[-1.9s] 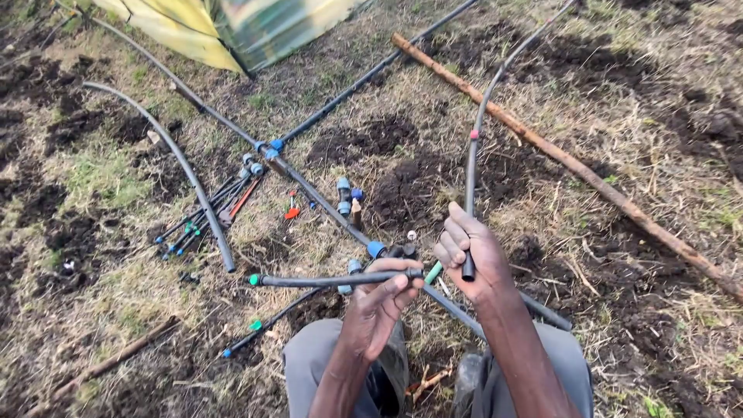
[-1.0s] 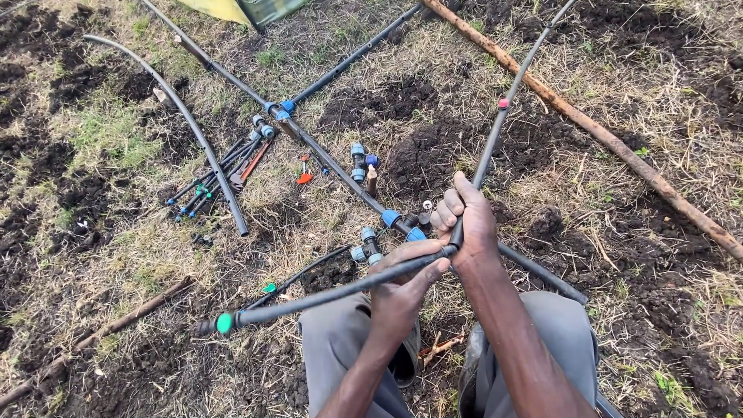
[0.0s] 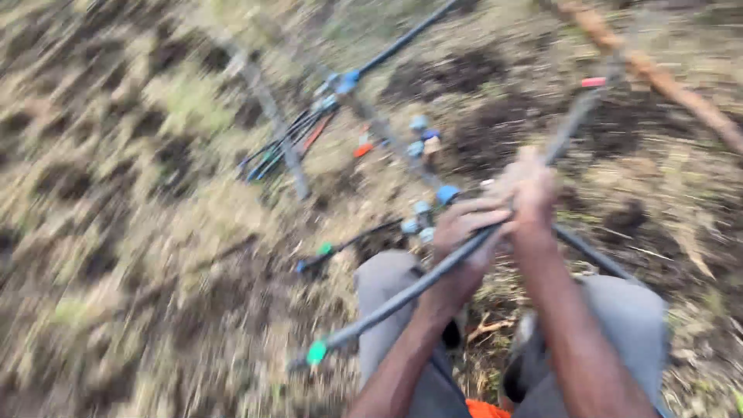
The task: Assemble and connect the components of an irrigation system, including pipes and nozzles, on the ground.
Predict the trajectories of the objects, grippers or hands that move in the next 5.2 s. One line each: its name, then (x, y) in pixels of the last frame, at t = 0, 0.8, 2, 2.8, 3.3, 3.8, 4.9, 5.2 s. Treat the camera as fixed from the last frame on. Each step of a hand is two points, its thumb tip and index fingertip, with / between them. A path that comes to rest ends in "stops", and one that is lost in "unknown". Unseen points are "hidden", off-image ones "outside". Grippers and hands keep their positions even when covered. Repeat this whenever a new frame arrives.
short black pipe with green valve: (404, 296) (419, 269) (403, 277) (455, 258) (475, 244) (478, 243) (455, 232) (392, 211)
long drip hose with red emitter: (594, 87) (536, 176) (526, 118) (572, 94) (558, 99) (547, 99) stops
left hand: (514, 222)/(507, 213) (495, 241)/(490, 216) (477, 233)/(470, 216) (381, 338)/(403, 298) (406, 307)/(428, 286) (417, 307)/(434, 290) (414, 306)/(446, 287) (400, 287)/(418, 262)
right hand: (538, 158)/(533, 195) (530, 155)/(533, 178) (500, 167)/(497, 174) (555, 146)/(555, 162) (555, 145)/(556, 165) (565, 145)/(545, 161) (554, 144)/(539, 159) (550, 142)/(537, 157)

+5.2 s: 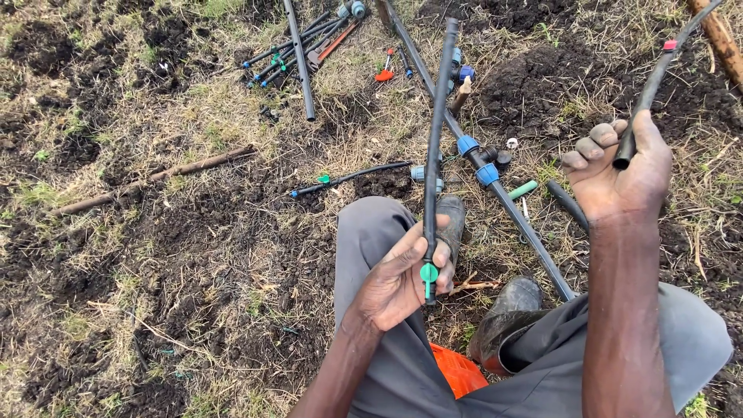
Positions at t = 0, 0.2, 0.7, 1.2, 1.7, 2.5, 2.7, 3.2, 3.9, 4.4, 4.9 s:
short black pipe with green valve: (433, 157) (419, 131) (444, 46) (423, 49) (418, 38) (424, 47) (428, 47) (462, 53) (525, 93) (507, 230) (481, 275)
long drip hose with red emitter: (670, 49) (674, 46) (688, 34) (666, 38) (655, 41) (651, 41) (651, 42) (655, 40) (669, 37) (693, 46) (660, 81)
left hand: (424, 245)/(449, 220) (421, 218)/(442, 190) (468, 140)/(483, 122) (451, 144)/(465, 124) (448, 145)/(462, 124) (450, 145)/(464, 124) (452, 147)/(467, 127) (448, 151)/(473, 140) (473, 171)/(497, 170) (455, 274)/(472, 283) (430, 321)/(450, 327)
right hand: (641, 109)/(620, 125) (637, 109)/(621, 127) (635, 112)/(615, 128) (623, 114)/(602, 129) (622, 118)/(595, 132) (620, 116)/(595, 130) (621, 116)/(595, 131) (622, 115)/(595, 132) (624, 113)/(599, 129) (653, 106)/(638, 121) (591, 141)/(592, 151)

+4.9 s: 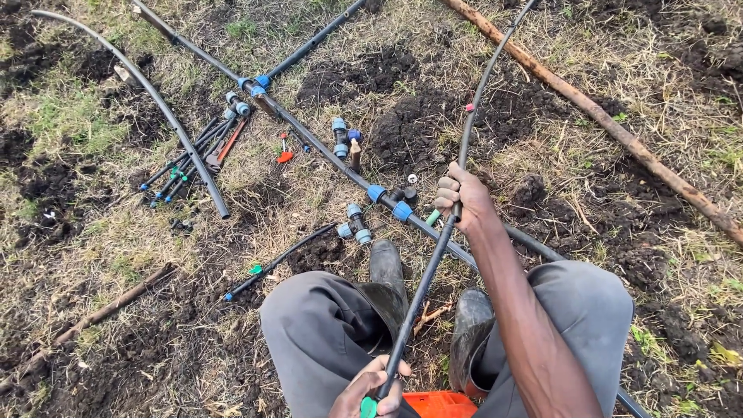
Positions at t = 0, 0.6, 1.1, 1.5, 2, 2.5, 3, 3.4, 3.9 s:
short black pipe with green valve: (414, 308) (412, 311) (411, 312) (411, 312) (412, 312) (403, 327) (405, 332) (411, 334) (412, 345)
long drip hose with red emitter: (472, 109) (469, 111) (469, 109) (469, 109) (469, 110) (469, 108) (482, 116) (478, 121) (476, 131)
left hand: (385, 372)/(406, 370) (388, 372)/(408, 371) (387, 372)/(407, 370) (386, 371)/(406, 369) (388, 371)/(406, 369) (391, 366)/(408, 367) (399, 375)/(406, 369) (403, 371)/(415, 376) (397, 378)/(422, 382)
right hand: (450, 164)/(454, 172) (444, 166)/(446, 174) (445, 166)/(447, 175) (445, 165)/(448, 177) (445, 166)/(448, 180) (458, 177)/(443, 197) (460, 190)/(447, 213) (458, 193)/(444, 214) (460, 198)/(445, 216)

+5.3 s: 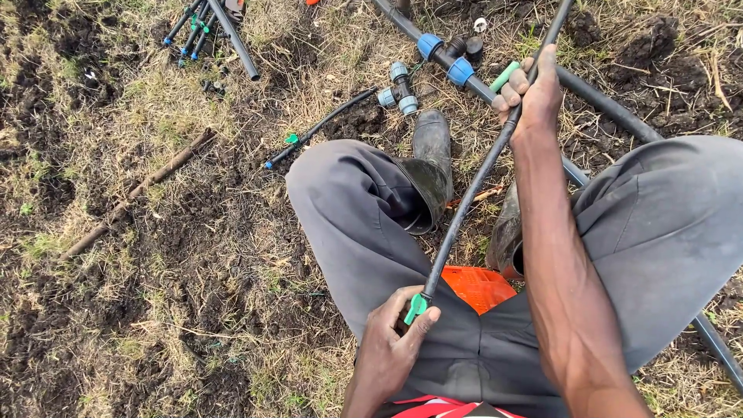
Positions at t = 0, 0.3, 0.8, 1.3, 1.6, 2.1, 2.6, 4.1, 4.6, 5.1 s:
short black pipe with green valve: (462, 211) (457, 215) (455, 221) (462, 228) (465, 225) (467, 222) (466, 227) (476, 234) (470, 236) (446, 228)
long drip hose with red emitter: (562, 14) (562, 22) (555, 30) (550, 39) (552, 36) (543, 43) (537, 46) (543, 50) stops
left hand: (437, 309)/(435, 297) (426, 306)/(432, 293) (440, 321)/(430, 282) (419, 335)/(442, 301) (439, 351)/(448, 318) (451, 347)/(455, 305) (440, 328)/(454, 309) (477, 370)/(434, 327) (474, 358)/(442, 317) (419, 325)/(404, 297)
right hand: (556, 45)/(528, 66) (556, 52)/(529, 72) (554, 52)/(527, 69) (554, 53)/(526, 68) (552, 56)/(523, 71) (545, 57)/(517, 73) (542, 56)/(515, 73) (548, 59)/(523, 72) stops

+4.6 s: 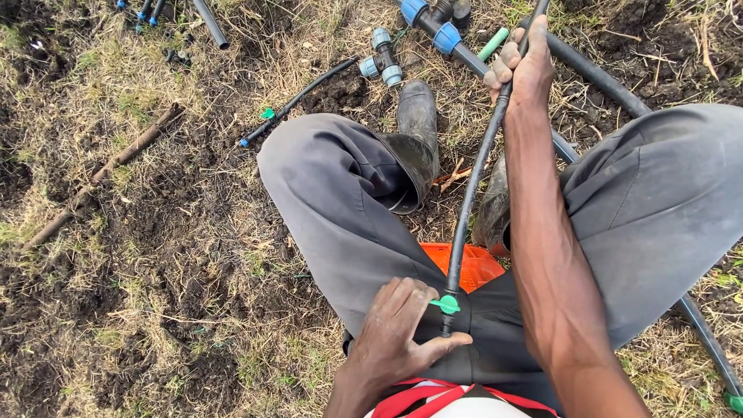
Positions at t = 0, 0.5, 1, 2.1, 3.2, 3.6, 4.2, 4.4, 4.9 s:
short black pipe with green valve: (464, 214) (439, 206) (420, 211) (419, 212) (450, 252) (375, 181) (400, 198) (410, 231) (424, 232)
long drip hose with red emitter: (541, 8) (541, 7) outside outside outside outside outside outside outside
left hand: (470, 340)/(436, 300) (412, 308)/(396, 280) (384, 302)/(384, 274) (387, 295)/(382, 285) (414, 326)/(434, 329) (315, 154)/(321, 161) (429, 96)/(466, 117) (459, 147)/(481, 166) (489, 154)/(502, 181)
right hand: (544, 18)/(517, 34) (547, 19)/(517, 37) (544, 18)/(518, 38) (541, 25)/(524, 48) (548, 19)/(528, 34) (552, 16)/(531, 41) (564, 23)/(549, 29) (565, 10)/(556, 14) outside

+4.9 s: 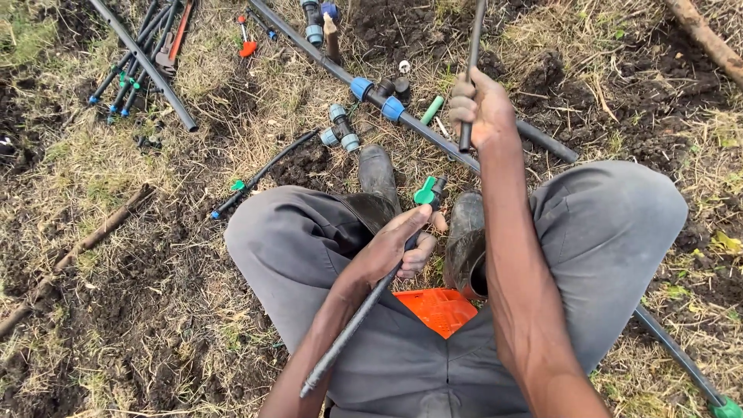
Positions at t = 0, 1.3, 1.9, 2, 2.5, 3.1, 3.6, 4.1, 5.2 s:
short black pipe with green valve: (381, 286) (390, 295) (393, 299) (390, 304) (394, 294) (415, 295) (414, 292) (412, 305) (414, 325)
long drip hose with red emitter: (479, 14) (485, 26) (515, 23) (508, 35) (516, 6) (516, 6) (495, 16) (509, 11) (527, 27)
left hand: (426, 211)/(442, 231) (430, 201)/(428, 186) (443, 203)/(441, 199) (438, 200)/(437, 196) (447, 205)/(448, 200) (420, 185)/(463, 198) (452, 194)/(460, 195) (465, 216)/(453, 205) (460, 237)/(461, 227)
right hand: (469, 69)/(465, 77) (457, 96)/(441, 122) (480, 103)/(460, 125) (476, 106)/(458, 128) (475, 99)/(457, 125) (483, 84)/(468, 112) (466, 100)/(459, 111) (487, 78)/(473, 102) (502, 108)/(481, 135)

